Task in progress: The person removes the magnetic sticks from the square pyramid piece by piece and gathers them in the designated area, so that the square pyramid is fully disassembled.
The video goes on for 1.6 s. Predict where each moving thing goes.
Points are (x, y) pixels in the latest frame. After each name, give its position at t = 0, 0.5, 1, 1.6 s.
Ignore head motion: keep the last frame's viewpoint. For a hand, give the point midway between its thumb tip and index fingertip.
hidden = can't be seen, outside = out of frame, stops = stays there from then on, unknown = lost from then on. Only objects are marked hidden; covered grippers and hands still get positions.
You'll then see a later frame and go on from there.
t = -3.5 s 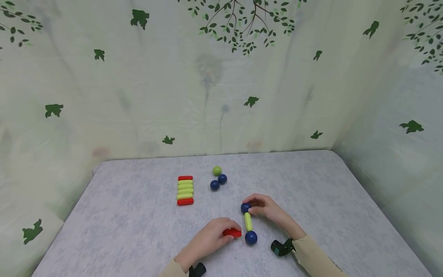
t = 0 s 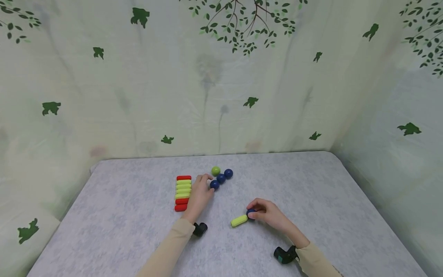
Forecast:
yellow-green magnetic stick: (239, 221) (239, 220) (231, 214) (194, 212)
blue magnetic ball: (251, 214) (251, 214) (247, 214) (238, 194)
left hand: (207, 184) (234, 220) (226, 216) (189, 212)
right hand: (242, 211) (241, 210) (238, 209) (229, 190)

